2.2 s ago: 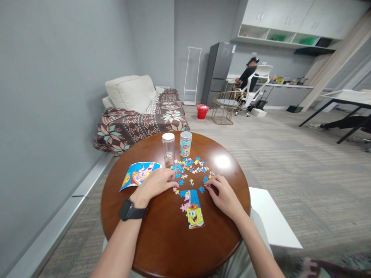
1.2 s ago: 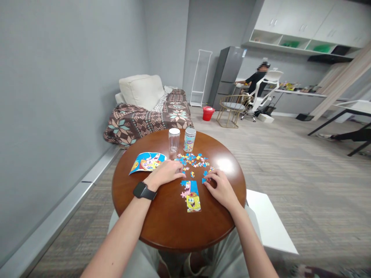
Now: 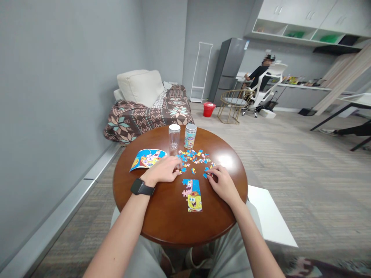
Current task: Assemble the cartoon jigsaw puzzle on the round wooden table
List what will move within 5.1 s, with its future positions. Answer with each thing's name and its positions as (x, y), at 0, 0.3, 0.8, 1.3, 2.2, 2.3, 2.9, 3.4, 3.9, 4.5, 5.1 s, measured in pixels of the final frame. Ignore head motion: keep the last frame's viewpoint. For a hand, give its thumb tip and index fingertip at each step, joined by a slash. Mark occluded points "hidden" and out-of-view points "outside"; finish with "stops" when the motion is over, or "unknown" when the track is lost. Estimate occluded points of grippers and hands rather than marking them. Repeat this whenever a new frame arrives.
blue puzzle piece: (206, 175) (206, 175) (207, 176) (210, 176) stops
left hand: (179, 171)/(179, 170) (181, 170)/(183, 172) (185, 169)/(184, 171) (181, 167)/(188, 170) (186, 167)/(189, 168) (186, 167)/(189, 168) (182, 167)/(188, 168) (186, 169)/(187, 168) (187, 168)/(189, 168) (184, 168)/(188, 165) (183, 167)/(185, 167)
right hand: (209, 175)/(205, 173) (208, 176)/(206, 172) (209, 176)/(211, 177) (212, 176)/(205, 175) (211, 177)/(205, 173) (211, 177)/(207, 172) (212, 177)/(206, 174) (210, 177)/(207, 174) (208, 177)/(207, 174) (217, 179)/(207, 176) (212, 176)/(208, 175)

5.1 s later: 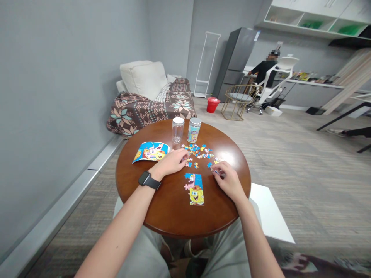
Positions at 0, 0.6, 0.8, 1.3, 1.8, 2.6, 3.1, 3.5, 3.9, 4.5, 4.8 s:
left hand: (186, 160)/(188, 161) (187, 165)/(188, 164) (183, 166)/(188, 165) stops

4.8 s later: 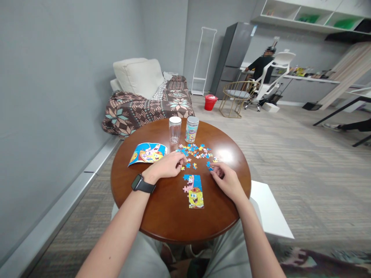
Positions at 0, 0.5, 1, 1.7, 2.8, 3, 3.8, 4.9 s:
left hand: (179, 165)/(184, 166) (179, 166)/(185, 166) (180, 166)/(185, 165) (184, 164)/(187, 164) (189, 164)/(189, 168) (188, 163)/(189, 166) (180, 163)/(187, 163) (181, 165)/(187, 165)
right hand: (213, 171)/(210, 167) (213, 171)/(210, 169) (214, 172)/(210, 171) (213, 171)/(210, 172) (213, 174)/(215, 178) (212, 173)/(214, 176) (212, 172)/(210, 168) (207, 174)/(211, 171)

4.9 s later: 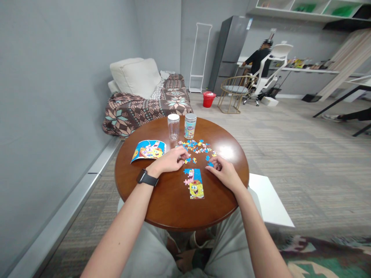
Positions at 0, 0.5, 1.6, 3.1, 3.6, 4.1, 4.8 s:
left hand: (181, 160)/(187, 160) (182, 161)/(187, 160) (186, 158)/(185, 159) (185, 155)/(188, 158) (185, 157)/(186, 158) (188, 162)/(189, 164) (187, 158)/(187, 160)

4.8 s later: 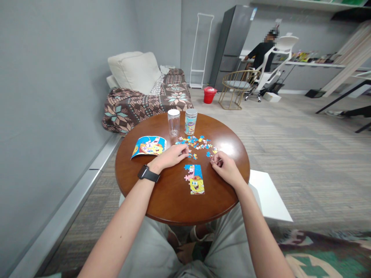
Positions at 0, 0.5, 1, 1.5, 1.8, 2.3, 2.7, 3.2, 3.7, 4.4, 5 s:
right hand: (213, 163)/(216, 164) (213, 162)/(213, 163) (212, 162)/(212, 162) (212, 161)/(211, 161) (213, 161)/(212, 161) (211, 160)/(211, 161) (214, 160)/(210, 157) (213, 161)/(209, 158) (212, 161)/(208, 157) (206, 163)/(215, 162) (209, 161)/(214, 163)

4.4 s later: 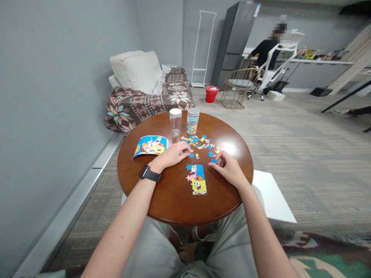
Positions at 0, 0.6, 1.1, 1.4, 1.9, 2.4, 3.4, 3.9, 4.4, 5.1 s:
left hand: (190, 153)/(190, 155) (188, 153)/(192, 154) (190, 154)/(191, 155) (190, 155)/(191, 157) (187, 156)/(191, 158) (190, 159)/(189, 160) (187, 160)/(188, 159) (184, 158)/(187, 159) stops
right hand: (208, 163)/(217, 162) (212, 161)/(217, 164) (212, 161)/(215, 160) (211, 162)/(212, 160) (213, 163)/(211, 159) (214, 162)/(211, 159) (215, 161)/(213, 161) stops

